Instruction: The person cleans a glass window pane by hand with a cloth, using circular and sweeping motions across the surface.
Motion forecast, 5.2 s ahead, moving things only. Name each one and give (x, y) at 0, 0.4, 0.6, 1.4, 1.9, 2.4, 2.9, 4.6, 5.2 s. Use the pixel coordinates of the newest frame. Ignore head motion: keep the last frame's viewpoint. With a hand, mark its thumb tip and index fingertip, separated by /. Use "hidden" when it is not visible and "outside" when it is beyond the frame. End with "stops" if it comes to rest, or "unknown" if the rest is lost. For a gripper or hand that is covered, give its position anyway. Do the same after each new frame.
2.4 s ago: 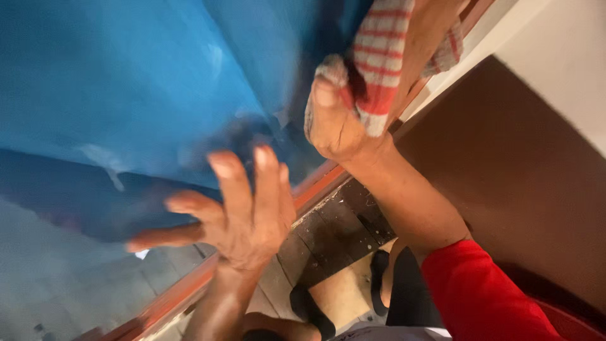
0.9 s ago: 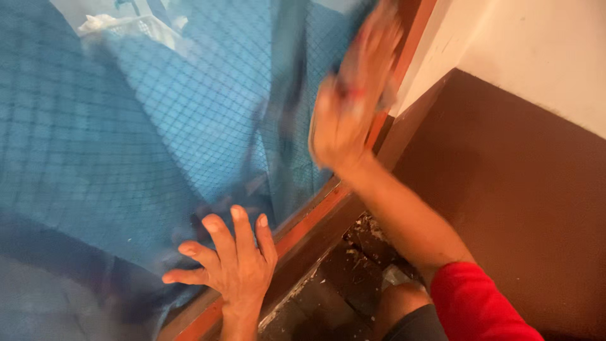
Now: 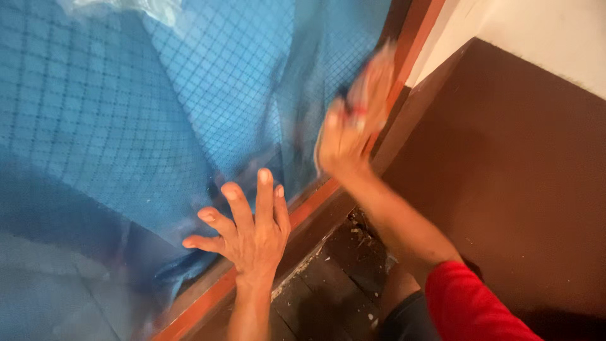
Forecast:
red and white striped cloth: (365, 95) (357, 59) (353, 38) (328, 169) (336, 157) (314, 158) (314, 102) (293, 53) outside
left hand: (276, 194)/(260, 170) (279, 193)/(260, 170) (279, 195)/(262, 171) (277, 197)/(261, 173) (248, 213)/(233, 194) (244, 208)/(233, 189) (241, 210)/(234, 190) (242, 207)/(234, 191) (245, 205)/(231, 190)

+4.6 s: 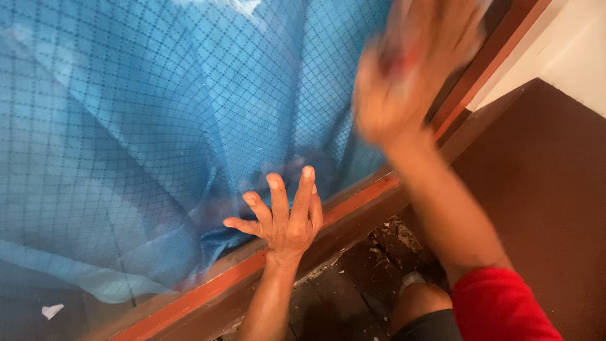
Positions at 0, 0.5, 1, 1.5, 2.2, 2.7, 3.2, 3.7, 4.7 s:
red and white striped cloth: (402, 52) outside (421, 28) (423, 82) (402, 162) (452, 32) (419, 108) (430, 44) (416, 51)
left hand: (307, 184)/(307, 166) (311, 182)/(305, 165) (311, 184)/(305, 167) (312, 184)/(303, 165) (315, 187)/(306, 169) (296, 176)/(279, 148) (293, 184)/(283, 154) stops
right hand: (368, 61)/outside outside outside (450, 40)/(511, 17) (387, 159)/(423, 145) (424, 32)/outside (400, 103)/(439, 69) (449, 7)/outside (430, 9)/outside

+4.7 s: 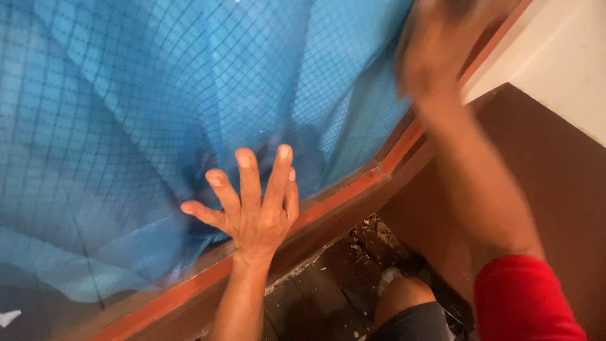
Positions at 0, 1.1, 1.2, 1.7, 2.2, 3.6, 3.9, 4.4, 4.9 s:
red and white striped cloth: (409, 47) (408, 46) (392, 64) (355, 121) (358, 60) (329, 128) (316, 182) (322, 144) (332, 84)
left hand: (283, 172)/(282, 146) (281, 174)/(280, 148) (281, 175)/(280, 149) (283, 175)/(280, 149) (253, 175)/(260, 150) (239, 181)/(236, 165) (232, 183)/(225, 158) (229, 182)/(225, 160) (187, 187)/(196, 169)
right hand: (423, 9)/outside (373, 43)/outside (363, 59)/(402, 10) (319, 139)/(353, 107) (350, 51)/outside (300, 144)/(325, 105) (285, 200)/(295, 180) unknown

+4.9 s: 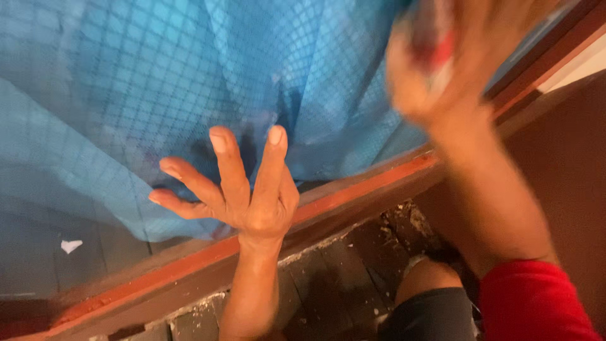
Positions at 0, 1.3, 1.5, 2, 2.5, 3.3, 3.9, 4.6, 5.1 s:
red and white striped cloth: (437, 43) (430, 3) (401, 69) (360, 150) (380, 57) (380, 96) (359, 127) outside (381, 92)
left hand: (265, 144)/(277, 125) (256, 149)/(268, 136) (249, 150)/(262, 138) (244, 154)/(260, 136) (243, 155)/(257, 139) (325, 165)/(327, 146) (391, 185)/(371, 144) (430, 54)/outside (420, 114)/(419, 64)
right hand: (398, 46)/outside outside (347, 111)/(367, 69) (319, 177)/(324, 158) (352, 62)/outside (322, 149)/(368, 91) (361, 154)/(371, 124) (504, 104)/(546, 77) (444, 126)/(474, 88)

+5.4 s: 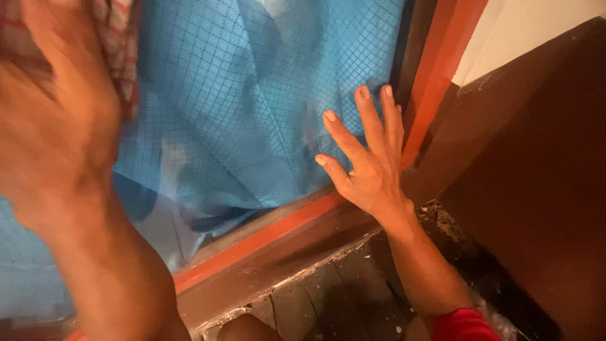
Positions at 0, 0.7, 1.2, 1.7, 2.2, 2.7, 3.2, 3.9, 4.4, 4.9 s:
red and white striped cloth: (90, 43) (200, 144) (224, 145) (211, 118) (261, 145) (231, 70) (266, 134) (190, 12) (298, 157) (308, 106)
left hand: (229, 108)/(171, 58) (276, 154)/(241, 111) (295, 159)/(275, 117) (288, 127)/(260, 67) (317, 158)/(310, 119) (319, 94)/(297, 29) (324, 144)/(309, 104) (319, 18)/outside (340, 164)/(336, 135) (356, 150)/(331, 93)
right hand: (318, 156)/(326, 116) (321, 155)/(328, 114) (345, 137)/(363, 96) (346, 141)/(357, 107) (355, 137)/(366, 104) (369, 134)/(378, 102) (376, 132)/(386, 98) (378, 129)/(381, 100) (390, 123)/(389, 95) (371, 153)/(369, 124)

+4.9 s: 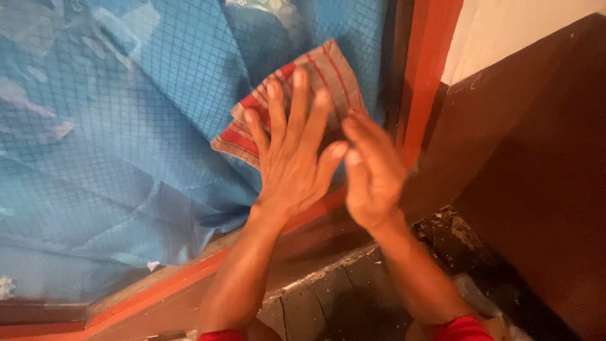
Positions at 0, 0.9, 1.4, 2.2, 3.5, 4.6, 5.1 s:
red and white striped cloth: (298, 106) (197, 32) (260, 42) hidden (306, 145) hidden hidden
left hand: (343, 146)/(319, 94) (249, 181)/(232, 165) (261, 180)/(236, 159) (267, 188)/(250, 162) (228, 194)/(213, 170) (261, 189)/(242, 163) (267, 185)/(244, 162)
right hand: (354, 148)/(351, 121) (193, 64)/outside (232, 56)/outside unknown

